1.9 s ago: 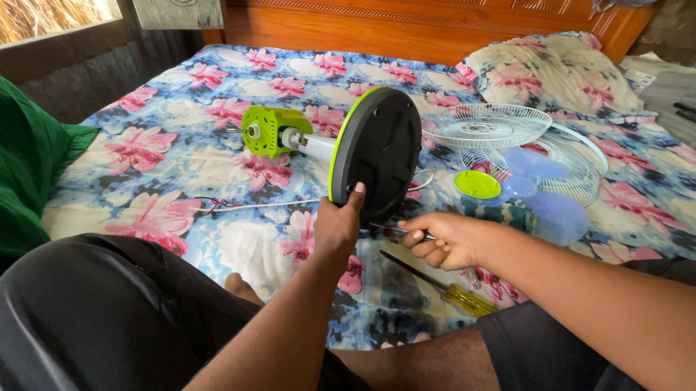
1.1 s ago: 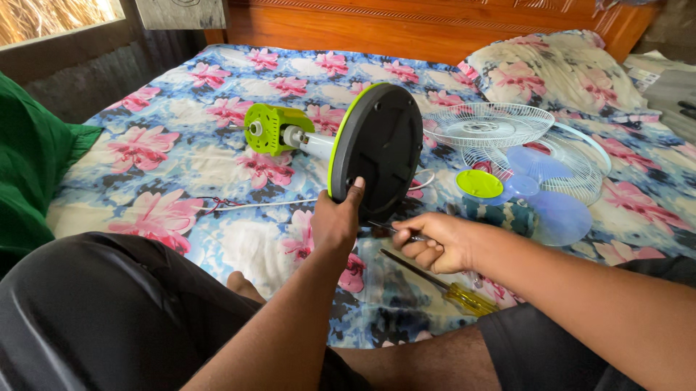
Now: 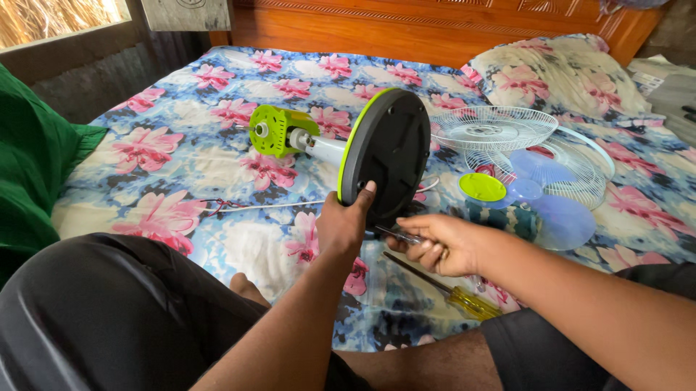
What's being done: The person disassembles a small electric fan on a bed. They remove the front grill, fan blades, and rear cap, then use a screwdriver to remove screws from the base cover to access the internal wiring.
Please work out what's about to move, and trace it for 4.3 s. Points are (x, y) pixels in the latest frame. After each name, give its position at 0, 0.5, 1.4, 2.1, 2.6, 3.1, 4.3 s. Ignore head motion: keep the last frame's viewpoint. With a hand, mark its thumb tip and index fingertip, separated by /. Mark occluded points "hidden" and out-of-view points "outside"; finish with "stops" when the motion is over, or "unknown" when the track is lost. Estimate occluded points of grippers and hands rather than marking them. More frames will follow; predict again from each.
green fan body with round black base: (361, 152) (356, 155) (343, 171) stops
slim silver screwdriver: (408, 236) (403, 241) (407, 253) (403, 255) (398, 263) (407, 266) (406, 270)
left hand: (373, 185)/(350, 201) (375, 210)/(344, 212) (389, 233)/(394, 243) (379, 240)/(385, 250) (377, 245)/(389, 247) (376, 244)/(388, 245) (375, 246)/(383, 243)
right hand: (403, 226)/(400, 235) (397, 244)/(402, 249) (404, 243)/(408, 251) (406, 263)/(404, 252) (405, 266)/(405, 267) (406, 264)/(402, 269) (407, 259)/(415, 277)

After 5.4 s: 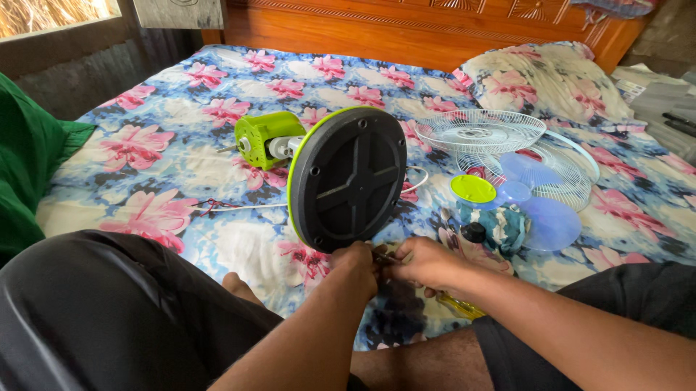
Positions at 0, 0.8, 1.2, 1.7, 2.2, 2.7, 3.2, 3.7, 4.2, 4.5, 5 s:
green fan body with round black base: (333, 173) (333, 173) (333, 173) (333, 173) (333, 173) (333, 173) (333, 173) (333, 173) (348, 169) stops
slim silver screwdriver: (391, 260) (398, 265) (405, 273) (434, 271) (437, 270) (447, 244) (426, 225) (422, 179) (411, 150) (410, 150) (407, 145)
left hand: (361, 247)/(371, 246) (374, 243)/(383, 246) (374, 242)/(379, 245) (363, 245)/(367, 250) (366, 239)/(366, 245) (408, 241)/(409, 246) (416, 238)/(415, 235) (390, 116)/(384, 96) (353, 130)/(351, 106) stops
right hand: (393, 271)/(399, 266) (402, 278)/(399, 264) (405, 285)/(403, 269) (433, 280)/(429, 273) (431, 275)/(429, 274) (432, 249)/(436, 248) (414, 227)/(416, 231) (425, 197)/(422, 183) (413, 162)/(405, 149) (413, 162)/(403, 154) (414, 153)/(401, 158)

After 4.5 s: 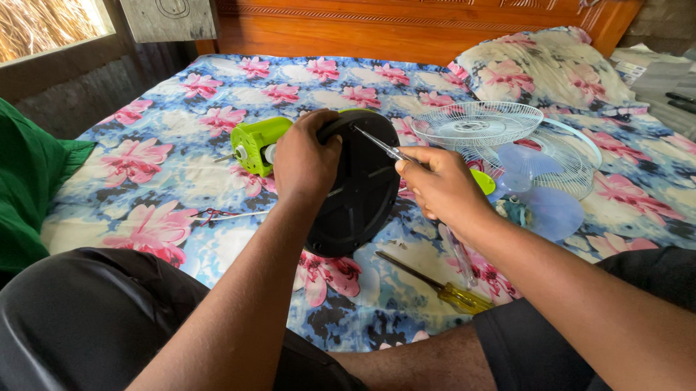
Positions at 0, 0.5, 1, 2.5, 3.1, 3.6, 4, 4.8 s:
slim silver screwdriver: (396, 153) (393, 149) (397, 141) (389, 126) (406, 132) (448, 141) (479, 136) (431, 157)
left hand: (337, 138)/(334, 114) (338, 137)/(334, 113) (337, 138)/(333, 115) (331, 142)/(327, 117) (355, 164)/(347, 120) (380, 167)/(379, 163) (391, 159)/(396, 161) (357, 144)/(345, 112)
right hand: (400, 166)/(390, 157) (400, 156)/(388, 161) (404, 141)/(390, 155) (398, 132)/(410, 134) (413, 144)/(409, 128) (472, 147)/(461, 142) (501, 140)/(496, 142) (435, 159)/(431, 165)

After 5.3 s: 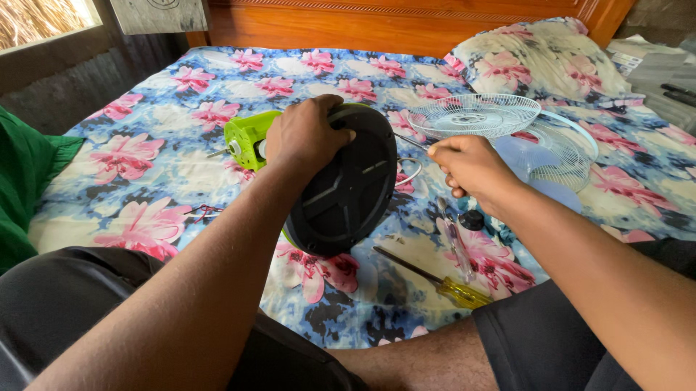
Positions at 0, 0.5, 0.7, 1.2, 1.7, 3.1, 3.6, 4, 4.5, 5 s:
green fan body with round black base: (328, 174) (328, 174) (328, 174) (325, 174) (325, 177) (321, 177) (315, 181) stops
slim silver screwdriver: (426, 149) (416, 146) (428, 154) (414, 146) (410, 145) (412, 147) (439, 159) (430, 159) (439, 159) (467, 224)
left hand: (350, 137)/(339, 101) (350, 138)/(339, 103) (350, 138)/(340, 103) (349, 138)/(338, 103) (347, 142)/(339, 112) (342, 143)/(335, 110) (342, 144)/(331, 109) stops
right hand: (431, 152)/(429, 159) (418, 148)/(416, 156) (426, 145)/(414, 158) (416, 151)/(411, 154) (411, 154)/(406, 153) (402, 160)/(420, 153) (399, 155)/(411, 156) (392, 157)/(401, 158) (401, 158)/(417, 157) (423, 217)/(416, 216)

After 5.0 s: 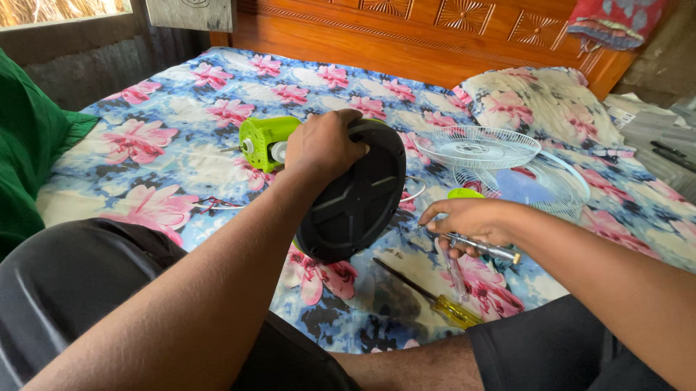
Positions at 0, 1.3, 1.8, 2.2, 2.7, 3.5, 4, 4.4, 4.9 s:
slim silver screwdriver: (474, 243) (451, 251) (433, 246) (421, 231) (424, 234) (425, 231) (410, 219) (413, 220) (423, 231)
left hand: (365, 150)/(358, 120) (359, 150)/(351, 112) (348, 163)/(346, 135) stops
right hand: (432, 231)/(425, 230) (423, 231)/(421, 234) (418, 233)/(412, 223) (414, 222)/(404, 231) (413, 224)/(409, 226) (415, 215)/(405, 232) (406, 223)/(408, 230) (412, 227)/(407, 226) (406, 222)/(396, 231)

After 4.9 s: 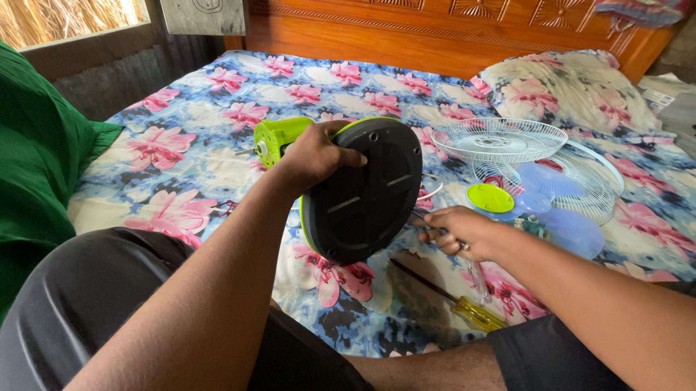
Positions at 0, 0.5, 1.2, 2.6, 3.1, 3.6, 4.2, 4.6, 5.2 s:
slim silver screwdriver: (440, 230) (441, 233) (433, 219) (426, 214) (446, 239) (459, 245) (482, 259) (477, 276) (456, 272)
left hand: (359, 164)/(359, 133) (360, 161)/(361, 133) (362, 165)/(364, 132) (364, 164)/(366, 136) (364, 163)/(366, 135) (365, 162)/(365, 133) (363, 164)/(363, 133) (367, 157)/(360, 131) (345, 123)/(358, 140)
right hand: (423, 221)/(413, 230) (418, 224)/(409, 235) (425, 225)/(420, 219) (425, 223)/(435, 228) (416, 225)/(429, 226) (419, 227)/(437, 231) (436, 233)/(427, 239) (443, 247)/(442, 245) (407, 169)/(401, 117)

